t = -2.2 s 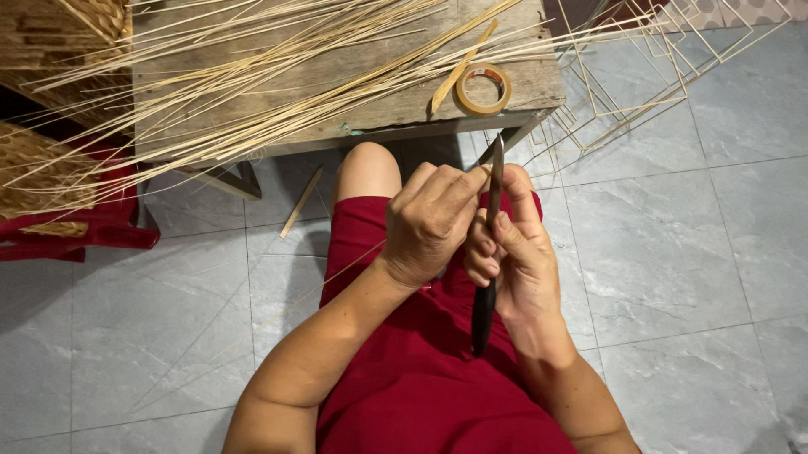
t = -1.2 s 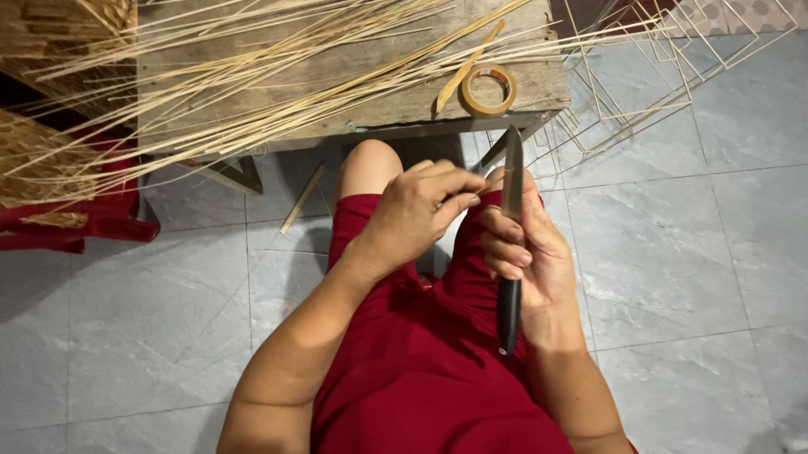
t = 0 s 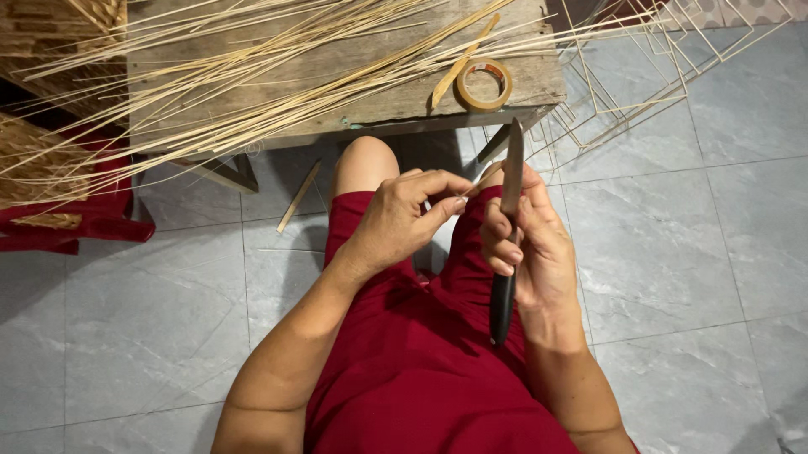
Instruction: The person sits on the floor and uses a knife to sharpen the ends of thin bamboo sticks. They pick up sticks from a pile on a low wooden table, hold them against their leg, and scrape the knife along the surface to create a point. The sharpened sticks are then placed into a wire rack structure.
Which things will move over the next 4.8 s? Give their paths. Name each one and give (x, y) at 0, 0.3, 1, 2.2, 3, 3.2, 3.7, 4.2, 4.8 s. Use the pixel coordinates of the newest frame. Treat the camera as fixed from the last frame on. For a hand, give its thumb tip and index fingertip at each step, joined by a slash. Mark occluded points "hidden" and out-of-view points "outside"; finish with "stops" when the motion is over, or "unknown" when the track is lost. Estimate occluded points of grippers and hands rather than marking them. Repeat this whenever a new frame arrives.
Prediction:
black-handled knife: (508, 232) (508, 242) (500, 250) (496, 241) (497, 237) (501, 238) (495, 236) (493, 240) (510, 232)
long thin bamboo strip: (391, 230) (391, 229) (384, 234) (360, 220) (362, 215) (364, 213) (363, 220) (381, 224) (443, 196)
left hand: (465, 200)/(470, 184) (473, 189)/(475, 174) (470, 191)/(475, 176) (472, 191)/(472, 181) (474, 195)/(465, 190) (475, 197)/(468, 190) (471, 195)/(470, 189) (469, 195)/(471, 194) (448, 196)/(451, 204)
right hand: (526, 199)/(511, 168) (530, 206)/(503, 163) (521, 218)/(499, 178) (516, 212)/(497, 193) (515, 207)/(493, 198) (520, 209)/(495, 197) (513, 204)/(488, 188) (503, 200)/(483, 183) (521, 192)/(505, 173)

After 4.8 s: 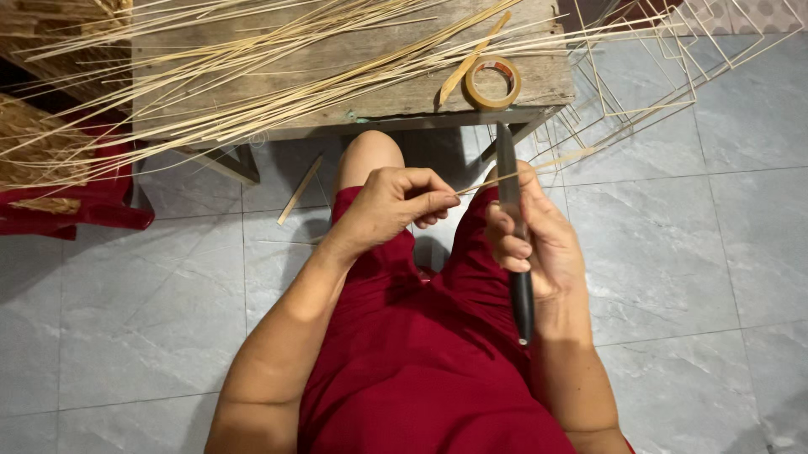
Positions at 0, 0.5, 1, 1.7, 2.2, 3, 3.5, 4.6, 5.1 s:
black-handled knife: (515, 233) (506, 233) (497, 236) (492, 235) (491, 234) (497, 230) (497, 229) (481, 235) (483, 233)
long thin bamboo strip: (448, 195) (473, 189) (520, 166) (551, 160) (563, 153) (568, 139) (577, 141) (577, 122) (578, 123)
right hand: (528, 193)/(512, 173) (519, 196)/(499, 179) (507, 198)/(494, 181) (502, 198)/(484, 180) (502, 198)/(481, 181) (506, 192)/(495, 180) (506, 193)/(492, 177) (483, 196)/(471, 183) (485, 196)/(474, 183)

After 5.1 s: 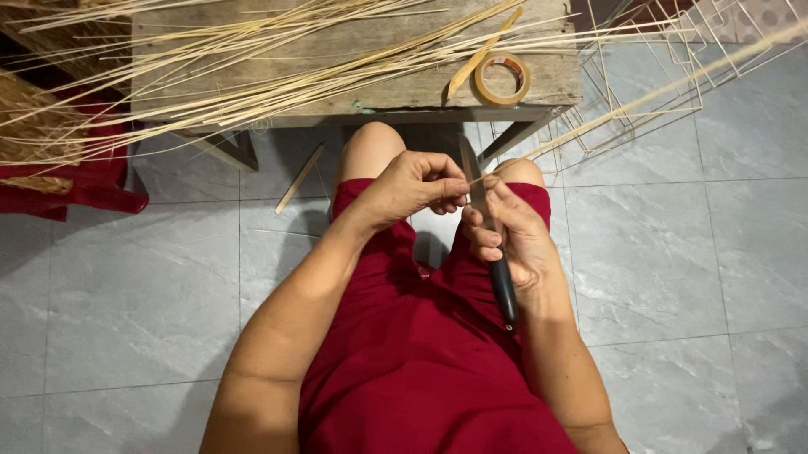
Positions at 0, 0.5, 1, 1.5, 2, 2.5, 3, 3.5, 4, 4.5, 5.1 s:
long thin bamboo strip: (591, 125) (593, 128) (597, 132) (599, 129) (603, 141) (600, 135) (602, 136) (600, 130) (599, 138) stops
left hand: (461, 182)/(462, 188) (450, 191)/(452, 195) (455, 188)/(457, 194) (463, 187)/(464, 190) (463, 190)/(464, 194) (455, 195)/(456, 199) (457, 190)/(454, 198) (457, 192)/(454, 202) (460, 192)/(456, 201) (460, 193)/(456, 201) (446, 197)/(443, 205)
right hand: (493, 195)/(482, 181) (498, 195)/(489, 182) (498, 195)/(488, 181) (499, 192)/(488, 193) (494, 192)/(479, 197) (496, 190)/(481, 191) (500, 187)/(491, 188) (497, 187)/(486, 189) (484, 194)/(471, 193) (486, 195)/(471, 193) (490, 189)/(479, 192)

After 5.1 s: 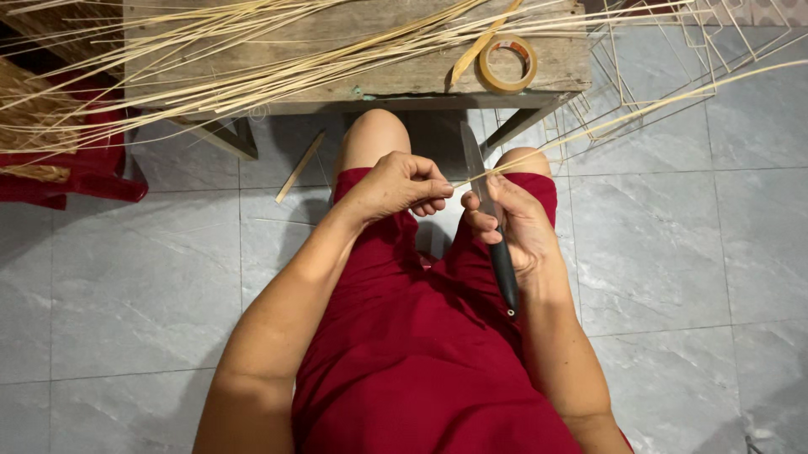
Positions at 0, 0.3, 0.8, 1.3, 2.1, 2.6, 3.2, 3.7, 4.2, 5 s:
black-handled knife: (490, 218) (486, 221) (489, 218) (488, 216) (473, 212) (469, 210) (457, 209) (444, 216) (429, 224) (549, 128)
long thin bamboo strip: (606, 125) (605, 121) (606, 116) (608, 112) (565, 102) (541, 115) (524, 115) (465, 167) (377, 121) (293, 155)
thin split bamboo strip: hidden hidden hidden hidden (513, 171) (514, 174) (497, 175) (512, 154) (456, 106) (526, 105)
left hand: (449, 186)/(445, 194) (464, 181)/(459, 190) (451, 183)/(447, 192) (453, 181)/(450, 189) (448, 179)/(437, 181) (452, 177)/(441, 181) (444, 168)/(436, 174) (454, 188)/(448, 175) (381, 159)/(377, 160) (267, 200)/(272, 197)
right hand: (494, 178)/(483, 182) (488, 180)/(472, 188) (493, 179)/(482, 183) (493, 174)/(481, 181) (471, 173)/(463, 177) (468, 172)/(466, 177) (455, 176)/(453, 173) (401, 210)/(395, 202) (412, 204)/(394, 182) (571, 84)/(559, 84)

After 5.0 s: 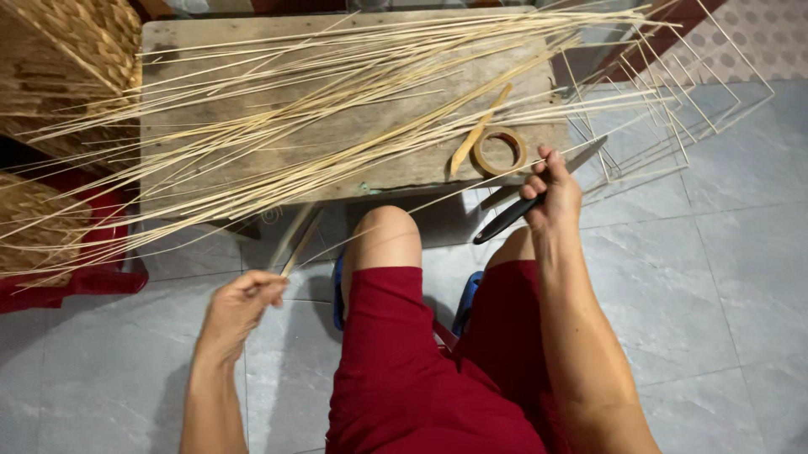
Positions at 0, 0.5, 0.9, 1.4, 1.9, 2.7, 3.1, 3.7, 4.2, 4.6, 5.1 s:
black-handled knife: (542, 192) (465, 142) (385, 154) (518, 202) (519, 213) (520, 228) (485, 291) (477, 315) (472, 317) (486, 297) (492, 290)
long thin bamboo strip: (303, 240) (162, 141) (357, 166) (482, 186) (495, 187) (501, 203) (501, 174) (517, 194) (506, 202) (497, 224) (502, 225)
thin split bamboo strip: (518, 172) (431, 121) hidden hidden hidden hidden hidden hidden hidden hidden hidden
left hand: (279, 287)/(285, 282) (178, 250)/(173, 226) (316, 216)/(315, 191) (419, 226)/(419, 212) (434, 224)/(440, 219) (434, 244)/(446, 243) (434, 258)/(439, 253) (440, 287)/(436, 285) (441, 302)/(438, 299) (429, 316)/(430, 307) (425, 323)/(429, 316)
right hand: (558, 153)/(546, 152) (461, 106)/(456, 108) (366, 119)/(359, 123) (508, 173)/(491, 170) unknown

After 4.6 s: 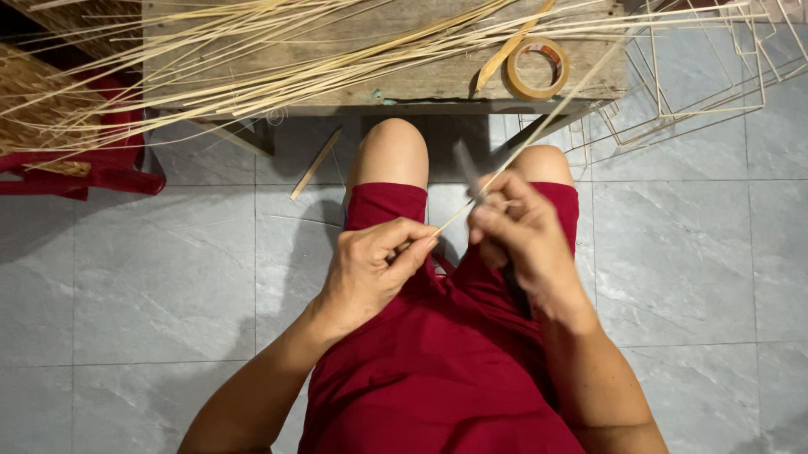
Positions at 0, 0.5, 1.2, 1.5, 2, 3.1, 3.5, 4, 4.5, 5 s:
black-handled knife: (495, 230) (503, 225) (508, 219) (515, 213) (487, 232) (554, 188) (578, 173) (545, 185) (505, 202) (573, 177)
curled bamboo shaving: hidden hidden (518, 231) (524, 244) (472, 252) (539, 273) (535, 293) (418, 299) (386, 313) (331, 352)
left hand: (431, 241)/(433, 232) (426, 249)/(431, 243) (426, 243)/(434, 242) (410, 251)/(421, 246) (436, 222)/(448, 221) (401, 256)/(412, 246) (375, 256)/(389, 246) (379, 249)/(394, 227) (442, 203)/(455, 199) (356, 237)/(372, 225)
right hand: (479, 210)/(479, 197) (484, 204)/(485, 189) (498, 191)/(497, 182) (505, 183)/(507, 179) (474, 202)/(473, 184) (544, 150)/(545, 148) (574, 132)/(576, 130) (534, 149)/(539, 143) (485, 173)/(488, 161) (562, 134)/(566, 128)

